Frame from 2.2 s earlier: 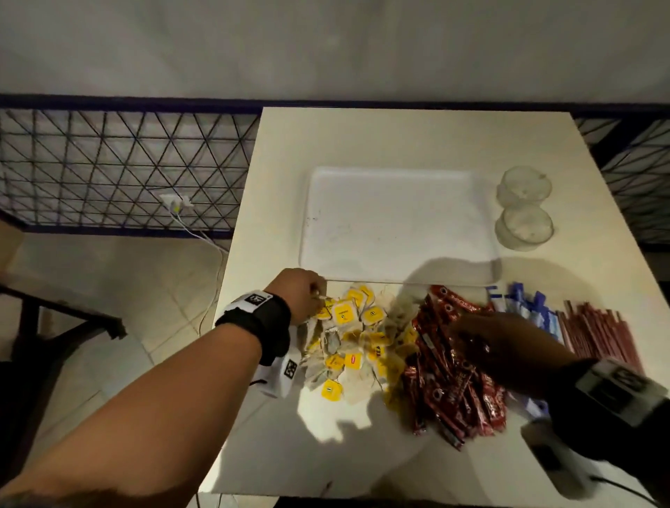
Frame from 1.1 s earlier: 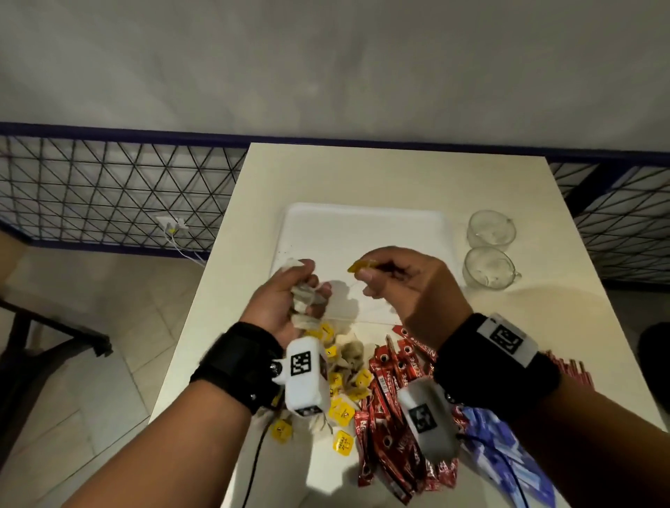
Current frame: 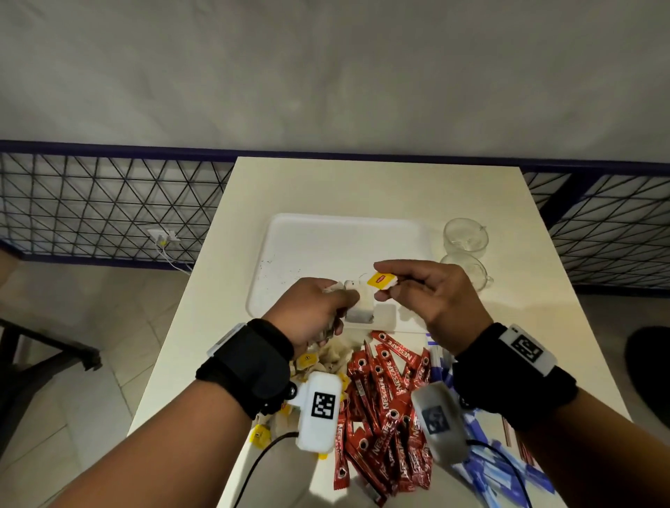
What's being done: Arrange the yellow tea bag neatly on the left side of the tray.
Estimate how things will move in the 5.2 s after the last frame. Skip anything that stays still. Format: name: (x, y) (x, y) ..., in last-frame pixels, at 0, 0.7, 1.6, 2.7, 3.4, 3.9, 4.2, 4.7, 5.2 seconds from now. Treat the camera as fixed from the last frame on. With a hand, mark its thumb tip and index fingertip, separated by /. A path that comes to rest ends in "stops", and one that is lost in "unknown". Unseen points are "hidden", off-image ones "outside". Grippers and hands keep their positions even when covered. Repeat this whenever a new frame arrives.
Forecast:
yellow-tagged tea bag: (366, 296) (387, 287) (297, 224) (277, 224) (271, 220) stops
yellow-tagged tea bag: hidden hidden hidden hidden hidden (258, 229) (277, 236) (275, 224) (305, 213)
handful of tea bags: (335, 290) (365, 288) hidden (254, 272) (234, 257) (240, 265) (246, 247) (251, 238) hidden
left hand: (356, 296)/(340, 309) (383, 281)/(389, 302) (260, 273)/(245, 279) (255, 277)/(253, 280) (212, 222)/(253, 235) (231, 220)/(258, 240) (278, 244)/(261, 239) (278, 234)/(274, 236) (258, 253)/(251, 264)
right hand: (388, 284)/(376, 267) (396, 274)/(397, 281) (302, 220)/(302, 223) (278, 218)/(282, 219) (243, 236)/(240, 228) (265, 223)/(264, 223) (282, 217)/(275, 210) (278, 213)/(279, 219) (311, 212)/(308, 210)

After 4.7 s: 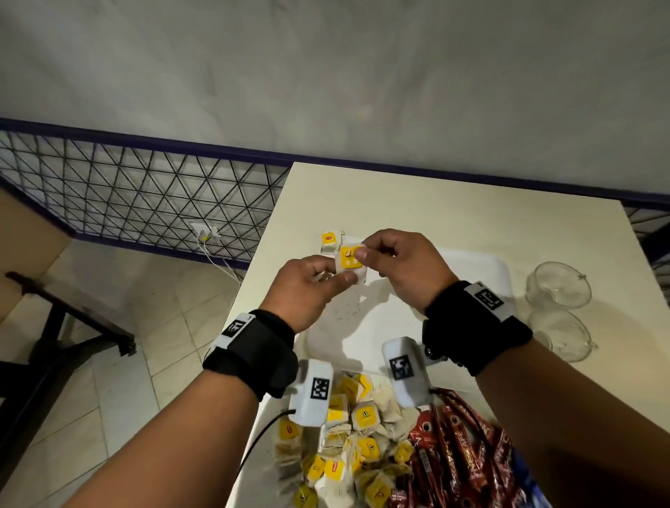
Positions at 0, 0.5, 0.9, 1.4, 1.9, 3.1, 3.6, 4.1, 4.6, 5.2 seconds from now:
yellow-tagged tea bag: (352, 263) (373, 239) (351, 238) stops
yellow-tagged tea bag: hidden hidden hidden hidden hidden (331, 277) (342, 269) (345, 251) (373, 238) (368, 243)
handful of tea bags: (322, 277) hidden hidden hidden hidden (326, 305) (308, 299) (311, 261) (309, 265) hidden
left hand: (352, 273)/(351, 279) (316, 280)/(305, 290) (307, 299)/(302, 305) (309, 298)/(305, 304) (308, 299)/(307, 310) (304, 238)/(354, 271) (334, 263)/(340, 269) (342, 257)/(340, 245) (329, 261)/(329, 261) (311, 296)/(307, 296)
right hand: (356, 250)/(357, 258) (380, 240)/(379, 239) (358, 242)/(358, 239) (355, 242)/(354, 241) (348, 240)/(356, 241) (340, 261)/(338, 257) (349, 257)/(343, 250) (345, 248)/(344, 248) (381, 236)/(381, 238) (370, 236)/(373, 236)

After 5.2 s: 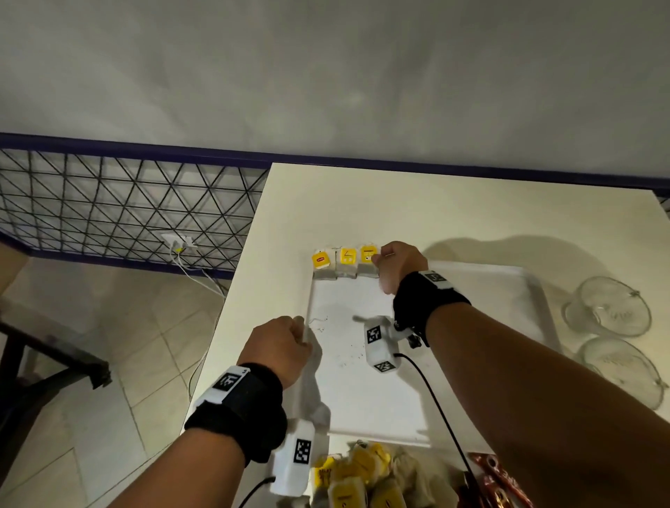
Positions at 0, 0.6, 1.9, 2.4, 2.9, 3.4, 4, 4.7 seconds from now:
pale tea bag: hidden hidden hidden hidden (353, 309) (355, 287) (376, 272) (367, 270)
handful of tea bags: hidden hidden hidden (297, 342) (313, 372) (314, 298) (310, 318) (303, 323)
left hand: (306, 339)/(300, 340) (307, 337)/(301, 338) (305, 318)/(296, 327) (253, 271)/(316, 280) (348, 312)/(339, 305) (351, 293)/(336, 307) (320, 320)/(312, 320) (302, 343)/(302, 340)
right hand: (372, 252)/(374, 252) (367, 263)/(379, 261) (324, 267)/(324, 261) (311, 321)/(304, 314) (353, 287)/(361, 293) (365, 284)/(361, 286) (376, 269)/(382, 274) (365, 264)/(373, 270)

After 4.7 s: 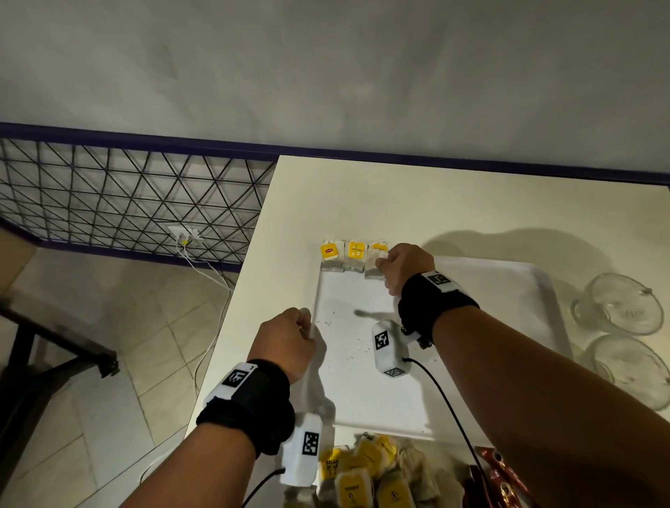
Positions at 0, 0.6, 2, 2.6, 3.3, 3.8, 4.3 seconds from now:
yellow-tagged tea bag: hidden hidden (337, 291) (351, 292) (352, 270) (354, 265) hidden
left hand: (309, 336)/(310, 333) (311, 327)/(308, 324) (344, 292)/(341, 302) (354, 308)/(342, 305) (310, 311)/(308, 313) (318, 310)/(310, 315) (222, 256)/(279, 246)
right hand: (373, 258)/(380, 265) (375, 258)/(374, 250) (335, 273)/(347, 273) (349, 285)/(349, 283) (353, 263)/(354, 257) (355, 257)/(364, 247) (294, 293)/(312, 296)

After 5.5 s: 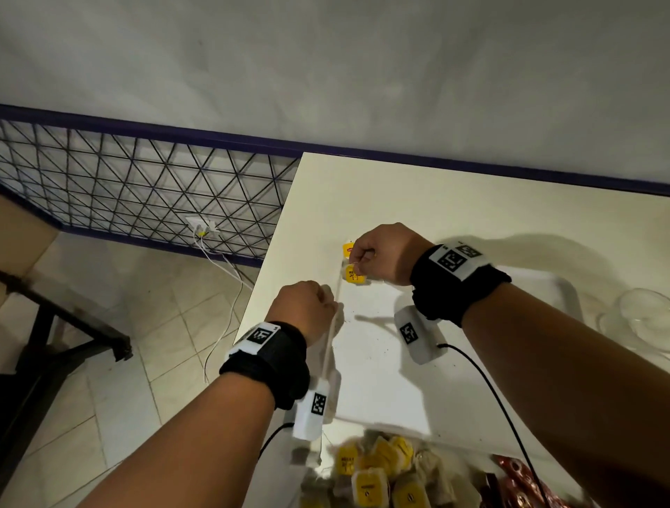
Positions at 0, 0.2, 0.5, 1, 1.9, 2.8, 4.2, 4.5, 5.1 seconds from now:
handful of tea bags: hidden hidden hidden hidden hidden (347, 465) (438, 430) (445, 431) (464, 460)
left hand: (332, 299)/(326, 308) (334, 303)/(328, 310) (332, 307)/(333, 313) (325, 343)/(323, 347) outside (348, 459)/(364, 458) (389, 388)/(423, 394) (471, 470)/(456, 414) (480, 504)/(492, 431)
right hand: (355, 262)/(352, 263) (353, 255)/(352, 254) (354, 251)/(357, 250) (365, 285)/(378, 286) outside (439, 504)/(454, 504) (463, 413)/(465, 436) (469, 401)/(469, 422) (494, 402)/(484, 413)

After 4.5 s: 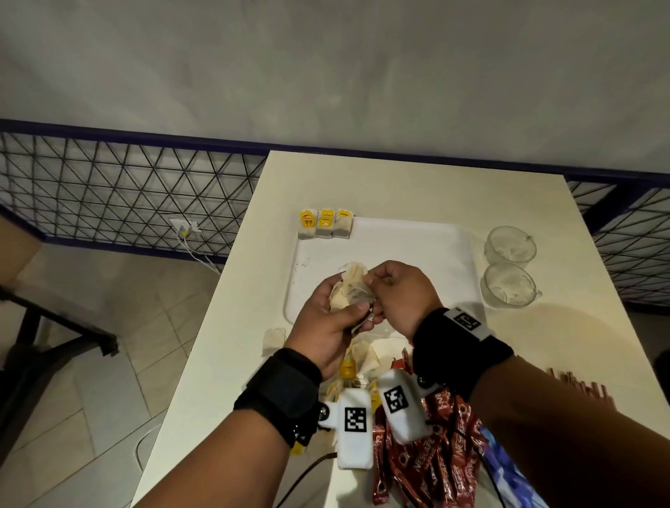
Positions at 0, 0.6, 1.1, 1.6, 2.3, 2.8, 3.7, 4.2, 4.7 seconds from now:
yellow-tagged tea bag: hidden (366, 261) (365, 257) (347, 231) (342, 229) (335, 212) (335, 212) (335, 212) hidden
handful of tea bags: (352, 290) (354, 289) (336, 281) (296, 271) (293, 281) (288, 248) (298, 241) (285, 246) (280, 260)
left hand: (364, 305)/(358, 279) (362, 309)/(371, 274) (341, 299)/(360, 269) (292, 281)/(308, 271) (285, 285)/(303, 275) (294, 255)/(296, 239) (317, 238)/(314, 233) (304, 246)/(302, 249) (294, 262)/(293, 262)
right hand: (368, 275)/(366, 284) (376, 265)/(370, 272) (362, 259)/(357, 258) (350, 229)/(351, 234) (343, 229)/(350, 228) (293, 230)/(296, 232) (308, 230)/(314, 229) (324, 228)/(331, 232) (325, 229)/(329, 226)

